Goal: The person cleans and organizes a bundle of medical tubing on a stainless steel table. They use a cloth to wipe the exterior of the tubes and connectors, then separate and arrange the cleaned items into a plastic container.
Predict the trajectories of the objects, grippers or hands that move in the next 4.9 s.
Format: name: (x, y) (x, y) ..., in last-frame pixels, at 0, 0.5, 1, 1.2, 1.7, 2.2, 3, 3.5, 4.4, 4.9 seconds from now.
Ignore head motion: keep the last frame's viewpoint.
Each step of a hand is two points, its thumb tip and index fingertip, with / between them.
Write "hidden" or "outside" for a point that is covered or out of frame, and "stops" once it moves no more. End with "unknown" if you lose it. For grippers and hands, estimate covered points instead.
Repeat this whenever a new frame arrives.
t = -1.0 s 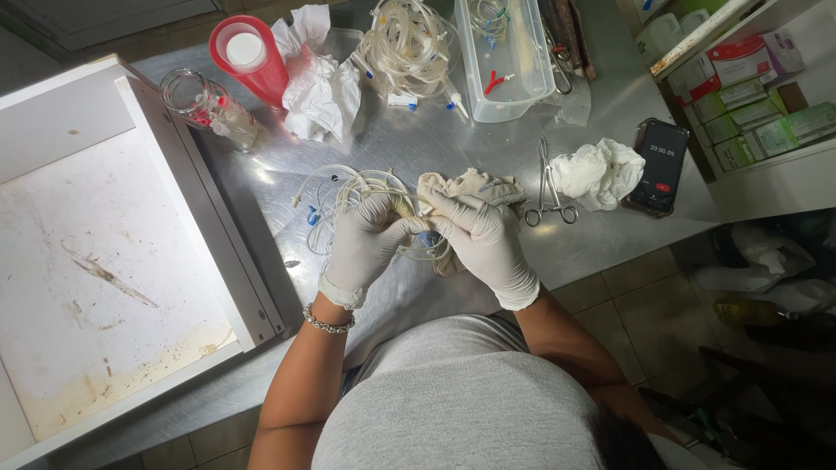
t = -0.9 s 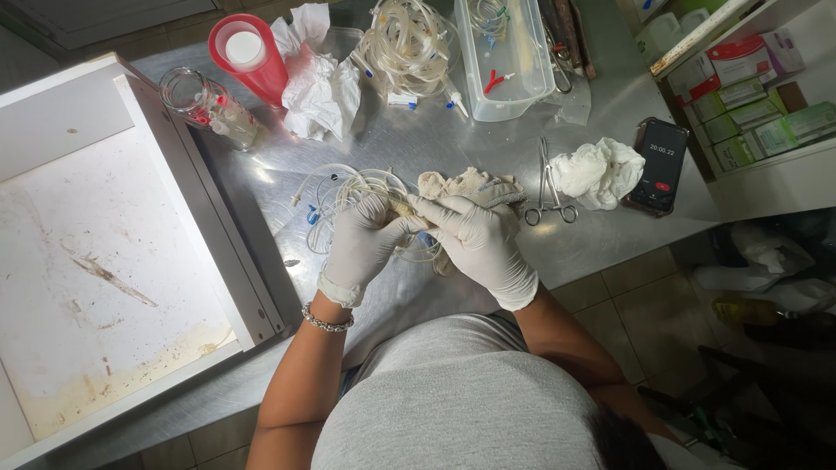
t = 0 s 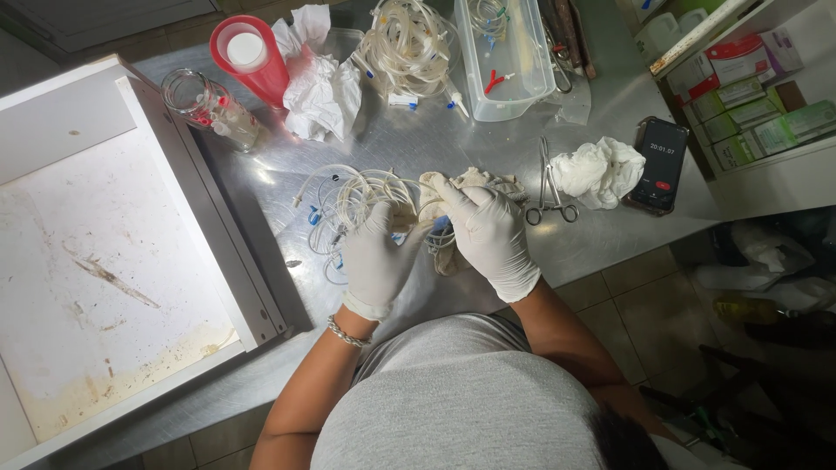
small coiled yellowish tube: (423, 219) (423, 218) (425, 216) (433, 210) (444, 205) (448, 197) (430, 198) (426, 194) (486, 0) (485, 14)
left hand: (430, 223)/(407, 214) (421, 211)/(410, 180) (408, 196)/(423, 175) (425, 218)/(419, 175) (425, 227)/(420, 209) (433, 221)/(422, 190) (413, 209)/(412, 170) (414, 199)/(397, 171) (327, 217)/(332, 207) (361, 248)/(355, 236)
right hand: (440, 202)/(435, 178) (439, 202)/(435, 180) (443, 198)/(439, 177) (449, 189)/(445, 164) (468, 184)/(467, 161) (468, 183)/(475, 158) (449, 191)/(453, 158) (437, 194)/(443, 171) (496, 2)/outside (410, 194)/(395, 198)

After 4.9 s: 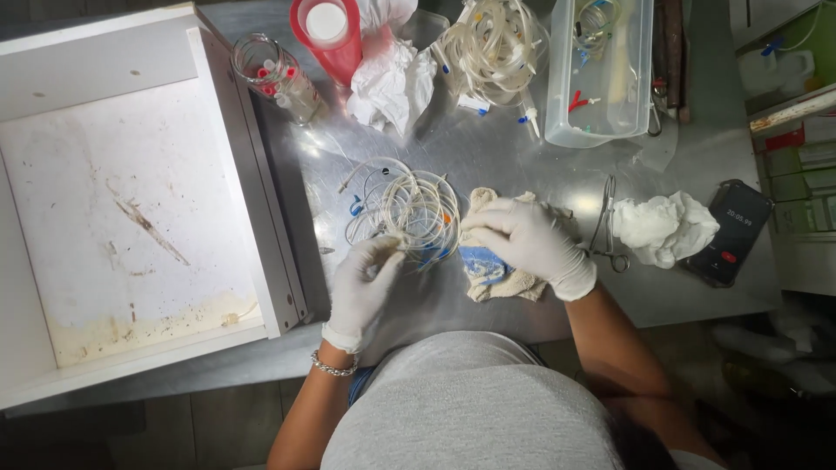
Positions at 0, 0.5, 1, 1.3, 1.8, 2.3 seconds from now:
clear tube with blue connectors: hidden (437, 256) (446, 262) (458, 251) (548, 185) (570, 186)
tangle of thin tubing with blue and orange connectors: (409, 211) (408, 224) (410, 240) (407, 246) (399, 239) (411, 241)
left hand: (406, 258)/(401, 243) (417, 265)/(416, 262) (413, 267)/(420, 266) (389, 251)/(395, 261) (336, 221)/(338, 215) (383, 233)/(359, 211)
right hand: (473, 220)/(457, 219) (462, 272)/(452, 254) (467, 240)/(486, 221) (477, 233)/(471, 217) (558, 191)/(556, 176) (579, 194)/(580, 181)

